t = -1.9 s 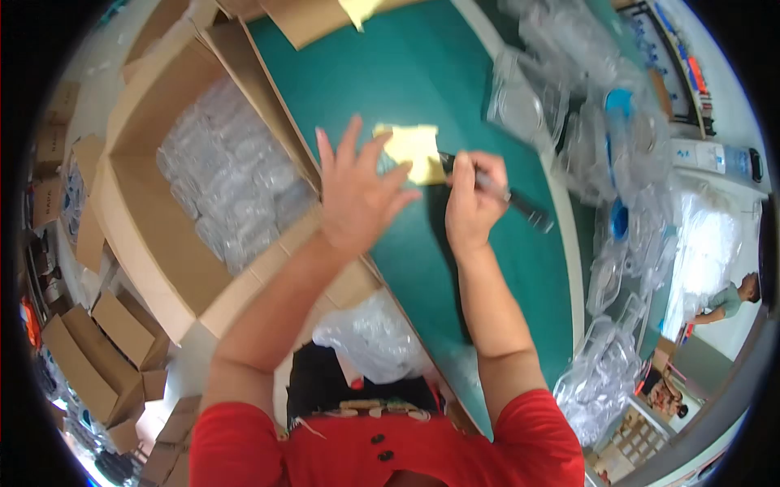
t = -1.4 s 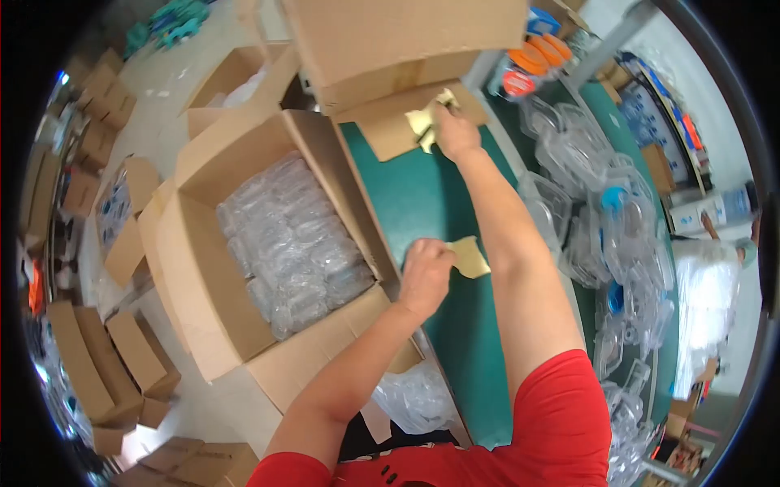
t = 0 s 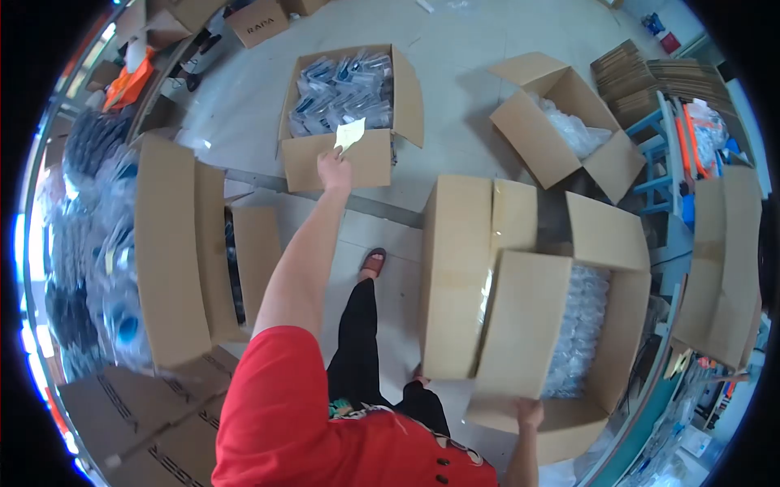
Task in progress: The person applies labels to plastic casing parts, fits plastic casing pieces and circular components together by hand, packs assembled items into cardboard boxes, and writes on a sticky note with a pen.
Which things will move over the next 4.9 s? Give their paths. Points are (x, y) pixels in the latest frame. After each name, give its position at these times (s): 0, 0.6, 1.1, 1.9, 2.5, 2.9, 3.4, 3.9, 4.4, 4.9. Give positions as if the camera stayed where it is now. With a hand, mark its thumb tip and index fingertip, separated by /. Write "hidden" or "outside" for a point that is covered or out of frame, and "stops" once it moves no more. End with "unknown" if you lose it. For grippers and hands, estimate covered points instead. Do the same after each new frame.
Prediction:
yellow sticky note: (350, 133) (352, 111) (350, 116) (350, 116) hidden hidden hidden hidden hidden hidden
clear casing with round disc: hidden hidden hidden hidden (623, 484) (623, 484) (623, 484) (625, 480) (609, 482) outside
left hand: (344, 160)/(341, 150) (346, 126)/(345, 122) (338, 248)/(341, 237) (400, 410)/(403, 401) (536, 480)/(535, 480) outside outside outside outside outside

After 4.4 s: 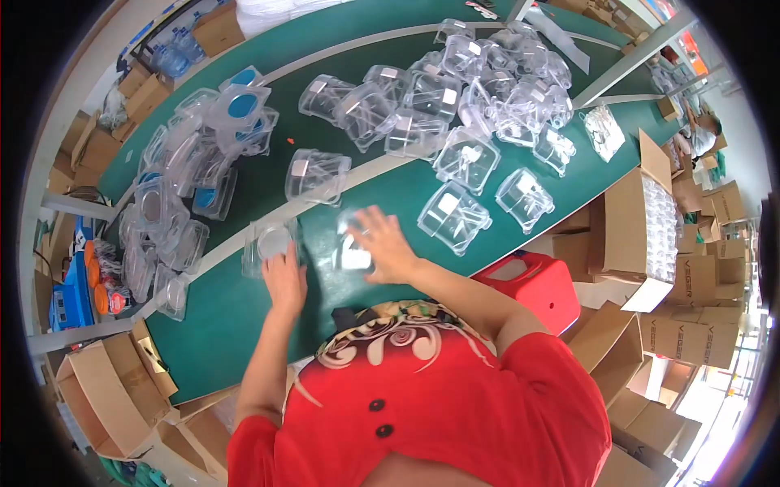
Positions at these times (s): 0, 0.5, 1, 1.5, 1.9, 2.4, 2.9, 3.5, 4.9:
clear casing with round disc: (273, 245) (302, 266) (299, 263) (299, 263) (301, 264) (321, 275) (352, 308) (365, 331) (357, 320)
clear casing with white label: (358, 243) (356, 278) (283, 295) (264, 321) (262, 325) (278, 334) (303, 326) (311, 339) (314, 327)
left hand: (302, 270)/(292, 241) (283, 269)/(260, 258) (256, 299)/(265, 293) (246, 313)/(217, 311) (268, 320)/(220, 309) (250, 351)/(265, 300) (287, 336)/(278, 289) (299, 356)/(278, 284) (332, 332)/(302, 266)
right hand: (368, 279)/(351, 234) (348, 291)/(343, 243) (308, 277)/(316, 233) (323, 241)/(328, 224) (313, 260)/(316, 241) (338, 265)/(329, 248) (372, 320)/(340, 265) (396, 366)/(315, 304) (347, 272)/(332, 292)

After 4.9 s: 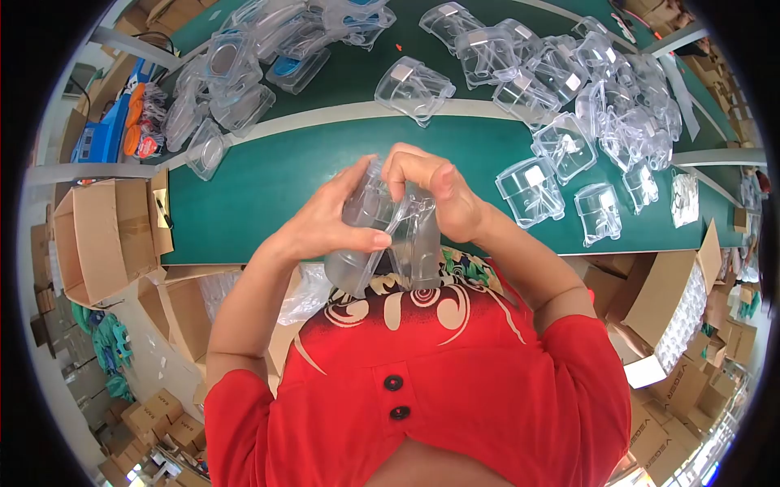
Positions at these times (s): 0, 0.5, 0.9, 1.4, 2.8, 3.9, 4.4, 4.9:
clear casing with round disc: (417, 241) (369, 210) (231, 188) (192, 187) stops
clear casing with white label: (360, 229) (315, 245) (217, 237) stops
clear casing with round disc: (206, 149) (206, 149) (206, 149) (208, 145) (515, 189) (430, 250) (383, 197) (251, 194)
clear casing with white label: (414, 90) (414, 90) (414, 90) (414, 90) (446, 136) (373, 233) (329, 240) (235, 237)
left hand: (383, 242)/(374, 161) (321, 228)/(309, 193) (202, 226)/(217, 219) (202, 184)/(203, 168) (440, 188)/(445, 83) (394, 270)/(367, 177) (335, 232)/(321, 206) (215, 220)/(178, 201)
right hand: (455, 174)/(404, 197) (363, 231)/(361, 177) (295, 190)/(299, 169) (306, 176)/(313, 163) (546, 213)/(529, 131) (486, 215)/(417, 217) (385, 224)/(381, 177) (239, 201)/(227, 186)

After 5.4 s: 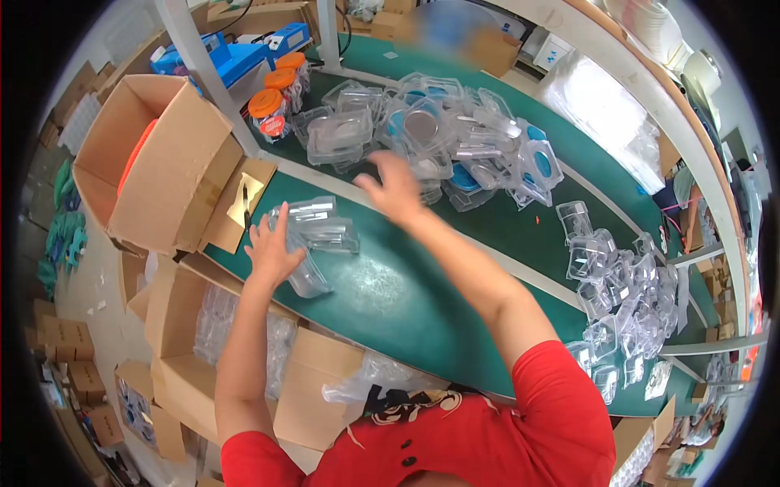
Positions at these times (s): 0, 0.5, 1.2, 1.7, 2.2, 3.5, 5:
clear casing with round disc: (419, 128) (432, 177) (583, 357) (594, 410) (603, 414) (564, 383) (366, 243)
clear casing with white label: (579, 357) (579, 357) (579, 357) (578, 364) (544, 349) (502, 364) (341, 288)
left hand: (302, 254)/(283, 204) (387, 235)/(365, 201) (575, 339)/(583, 322) (590, 369)/(606, 361) (554, 378)/(587, 348) (551, 400)/(551, 331) (338, 273)/(326, 251)
right hand: (361, 183)/(375, 159) (435, 238)/(439, 217) (628, 372)/(603, 337) (616, 421)/(593, 387) (621, 423)/(604, 391) (564, 392)/(569, 342) (382, 237)/(383, 207)

